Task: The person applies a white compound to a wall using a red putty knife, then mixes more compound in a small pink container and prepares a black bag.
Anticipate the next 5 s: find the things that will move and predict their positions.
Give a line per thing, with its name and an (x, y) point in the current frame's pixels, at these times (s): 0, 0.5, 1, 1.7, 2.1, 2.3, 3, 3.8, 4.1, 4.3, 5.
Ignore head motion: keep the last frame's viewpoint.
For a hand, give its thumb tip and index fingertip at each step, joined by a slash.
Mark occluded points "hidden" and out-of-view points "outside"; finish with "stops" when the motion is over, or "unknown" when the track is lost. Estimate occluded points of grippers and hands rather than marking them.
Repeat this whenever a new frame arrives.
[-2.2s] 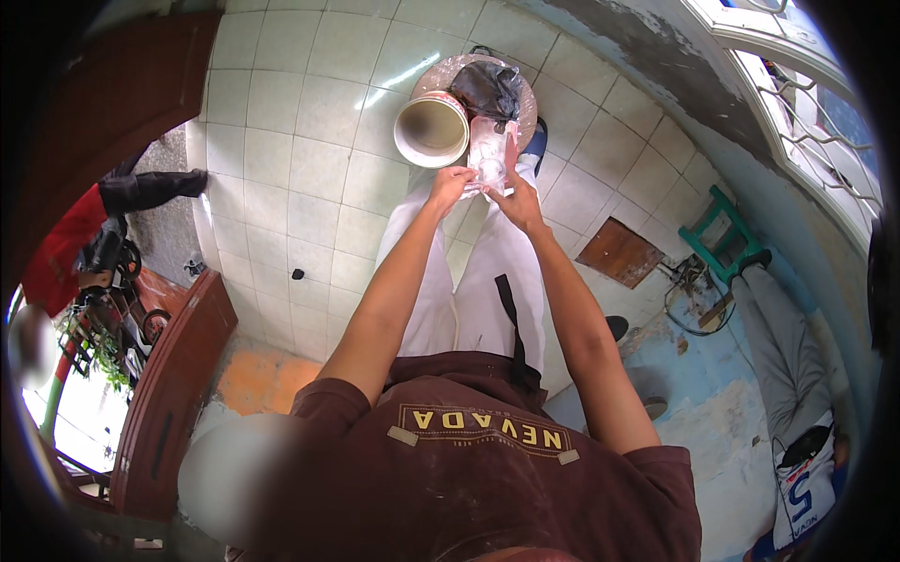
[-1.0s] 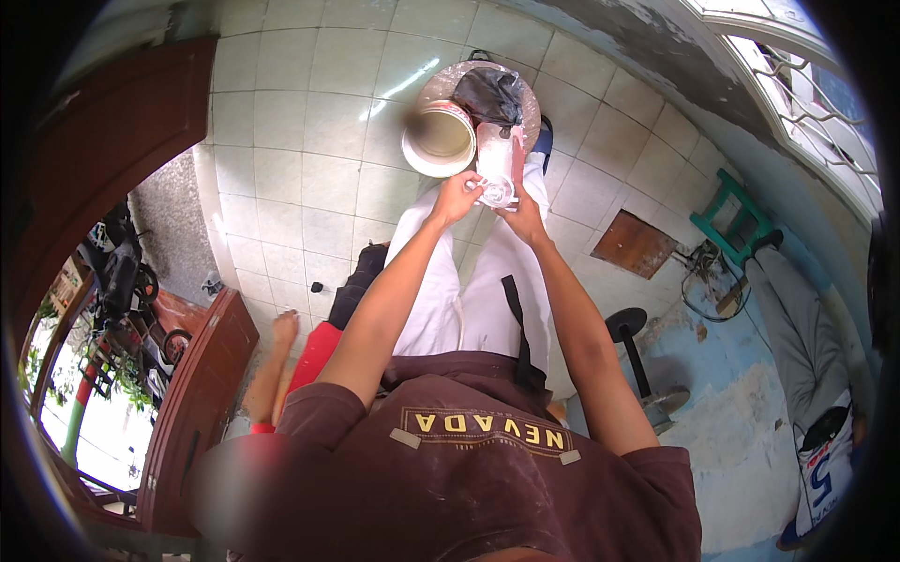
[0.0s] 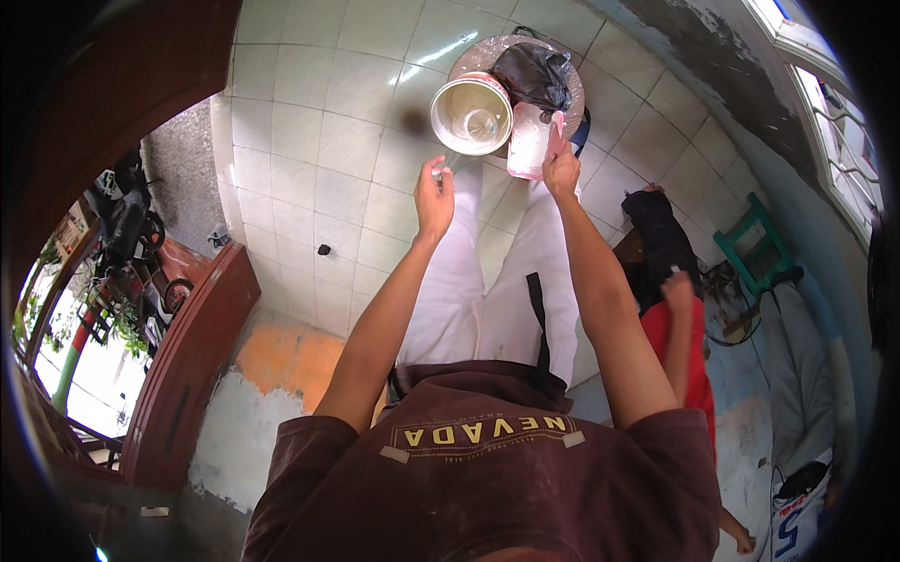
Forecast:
pink rectangular container: (532, 142) (562, 178) (459, 269) (385, 327) (309, 323) (301, 319) (299, 327) (300, 331) (306, 326) (306, 327) (297, 313)
red putty knife: (555, 136) (596, 176) (467, 445) (342, 437) (264, 400) (239, 424) (251, 407) (262, 406) (263, 387) (265, 392) (254, 373)
left hand: (449, 170)/(445, 159) (491, 174)/(504, 175) (376, 300)/(416, 221) (301, 335)/(345, 276) (243, 315)/(269, 284) (242, 308)/(264, 282) (235, 322)/(268, 283) (244, 321)/(264, 296) (244, 320)/(274, 287) (245, 318)/(271, 290) (237, 314)/(270, 271)
right hand: (552, 154)/(562, 144) (596, 192)/(601, 170) (543, 449)/(474, 446) (384, 450)/(375, 448) (289, 417)/(284, 403) (272, 434)/(264, 425) (262, 421)/(267, 410) (282, 416)/(287, 412) (284, 402)/(281, 392) (280, 402)/(282, 392) (277, 388)/(269, 378)

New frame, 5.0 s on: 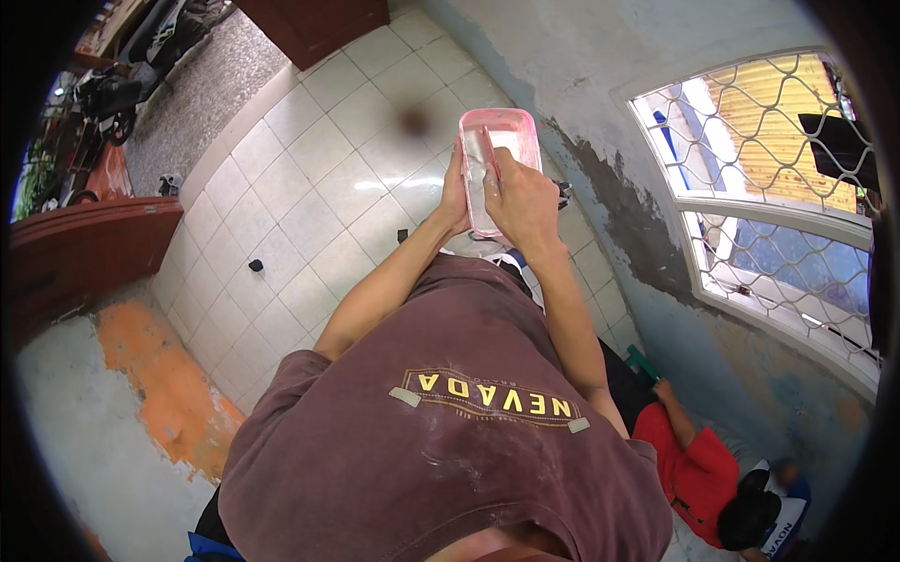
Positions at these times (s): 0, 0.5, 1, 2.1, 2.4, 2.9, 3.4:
pink rectangular container: (499, 166) (496, 167) (489, 166) (479, 169) (486, 172) (483, 170) (493, 170)
red putty knife: (482, 157) (489, 155) (502, 150) (502, 153) (468, 164) (471, 172) (494, 160)
right hand: (495, 173)/(504, 162) (495, 170)/(505, 163) (497, 170)/(509, 164) (494, 169)/(506, 167) (472, 179)/(485, 176) (480, 186)/(489, 182) (497, 177)/(509, 176)

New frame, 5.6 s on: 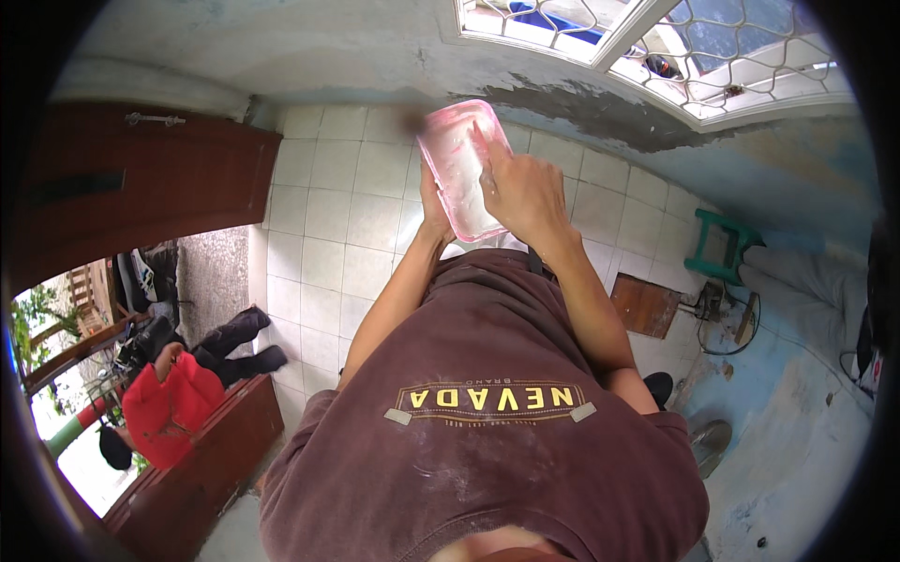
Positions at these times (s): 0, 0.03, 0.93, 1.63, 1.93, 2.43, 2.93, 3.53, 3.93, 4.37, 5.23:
pink rectangular container: (467, 170) (472, 167) (453, 147) (382, 169) (393, 165) (403, 165) (402, 169) (408, 174) (419, 178) (415, 179) (398, 168)
red putty knife: (482, 148) (485, 142) (437, 139) (373, 154) (368, 170) (385, 164) (385, 166) (420, 154) (415, 156) (418, 155) (403, 151)
left hand: (423, 148)/(466, 129) (428, 145)/(470, 127) (415, 139)/(451, 121) (343, 160)/(381, 136) (355, 161)/(392, 140) (365, 155)/(405, 136) (361, 160)/(403, 139) (365, 162)/(406, 141) (376, 161)/(419, 142) (375, 160)/(416, 142) (360, 155)/(399, 133)
right hand: (486, 172)/(492, 161) (488, 169)/(493, 158) (450, 155)/(461, 145) (379, 169)/(395, 165) (378, 182)/(392, 176) (398, 177)/(409, 170) (395, 180)/(406, 173) (419, 180)/(430, 173) (414, 181)/(427, 177) (418, 178)/(431, 171) (407, 174)/(418, 165)

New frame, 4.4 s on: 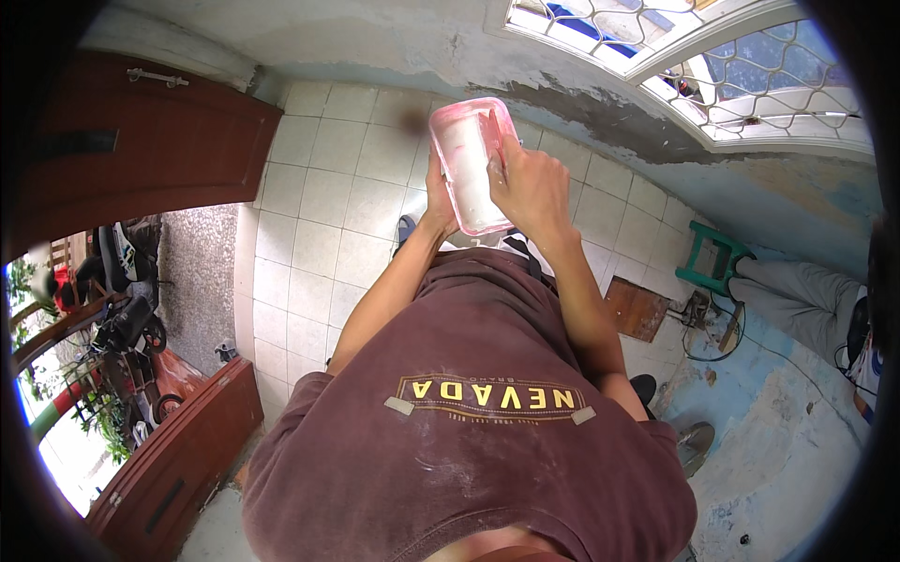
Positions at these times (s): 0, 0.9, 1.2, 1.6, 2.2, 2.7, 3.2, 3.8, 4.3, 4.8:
pink rectangular container: (477, 166) (459, 151) (460, 148) (457, 153) (448, 162) (443, 167) (433, 163) (435, 161) (467, 161) (542, 195)
red putty knife: (492, 140) (474, 134) (435, 146) (428, 156) (425, 162) (416, 173) (408, 171) (446, 139) (484, 146) (556, 191)
left hand: (437, 139)/(481, 127) (419, 131)/(463, 115) (415, 134)/(461, 120) (411, 140)/(459, 125) (405, 151)/(446, 133) (392, 160)/(434, 136) (388, 159)/(425, 136) (385, 154)/(424, 132) (422, 143)/(462, 135) (487, 170)/(502, 182)
right hand: (491, 164)/(503, 160) (477, 159)/(488, 151) (447, 162)/(461, 156) (446, 174)/(455, 163) (439, 176)/(450, 168) (433, 184)/(444, 177) (423, 180)/(435, 171) (463, 147)/(474, 122) (498, 182)/(497, 152) (556, 221)/(560, 193)

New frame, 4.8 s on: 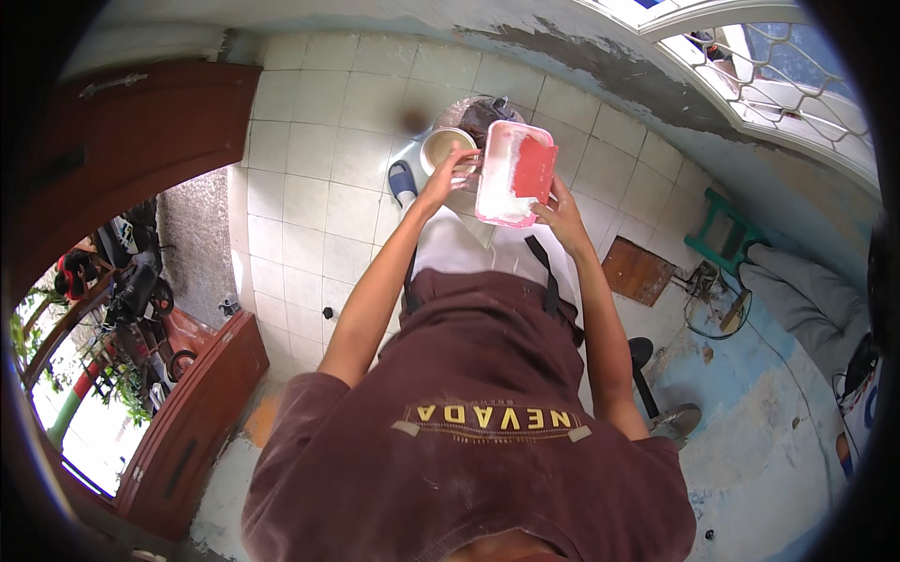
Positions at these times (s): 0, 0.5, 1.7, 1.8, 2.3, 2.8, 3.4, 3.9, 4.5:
pink rectangular container: (515, 174) (516, 179) (508, 181) (510, 179) (510, 137) (501, 107) (493, 94) stops
red putty knife: (533, 170) (527, 177) (516, 179) (518, 176) (516, 132) (509, 101) (500, 89) stops
black plastic bag: (488, 117) (488, 117) (488, 117) (489, 116) (485, 75) (483, 48) (467, 34) (449, 19) (462, 74)
white paint bucket: (447, 150) (447, 150) (447, 150) (447, 149) (445, 110) (439, 82) stops
round brown stool: (478, 140) (478, 140) (478, 140) (480, 138) (475, 102) (473, 78) stops
left hand: (448, 145)/(473, 153) (368, 166)/(397, 160) (423, 141)/(435, 147) (425, 137)/(441, 144) (424, 97)/(447, 105) (416, 65)/(439, 73) (398, 130)/(404, 138) (444, 142)/(454, 144) (474, 96)/(501, 108)
right hand: (530, 206)/(540, 169) (524, 200)/(534, 181) (533, 145)/(528, 144) (533, 142)/(530, 141) (535, 109)/(530, 110) (530, 85)/(523, 88) (496, 42)/(498, 50) (492, 21)/(484, 23) (517, 113)/(503, 123)

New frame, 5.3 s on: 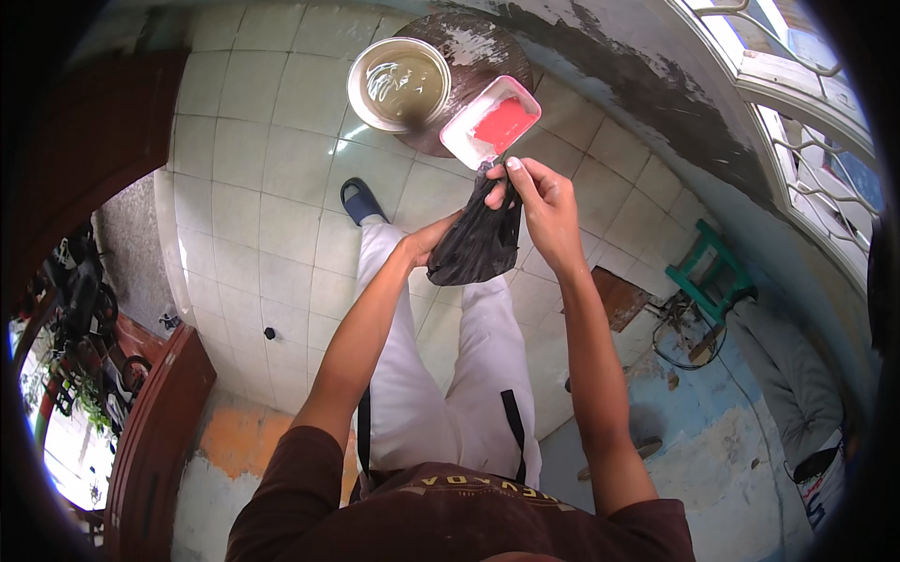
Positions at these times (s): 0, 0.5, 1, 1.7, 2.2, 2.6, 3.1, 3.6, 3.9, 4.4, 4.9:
black plastic bag: (478, 236) (478, 220) (481, 214) (483, 208) (481, 205) (479, 205) (479, 202) (480, 201) (482, 194) (490, 179) (496, 171)
left hand: (477, 208)/(494, 220) (466, 203)/(490, 217) (470, 204)/(491, 218) (468, 198)/(490, 212) (467, 197)/(490, 210) (464, 193)/(488, 205) (462, 186)/(485, 196) (462, 181)/(488, 192) (465, 177)/(490, 185) (468, 156)/(495, 170) (469, 144)/(500, 159)
right hand: (513, 160)/(493, 175) (496, 122)/(478, 139) (492, 116)/(474, 129) (479, 111)/(464, 122) (474, 109)/(460, 120) (474, 112)/(460, 121) (471, 114)/(458, 122) (473, 109)/(459, 118) (478, 101)/(463, 111) (487, 86)/(472, 94) (491, 83)/(475, 91)

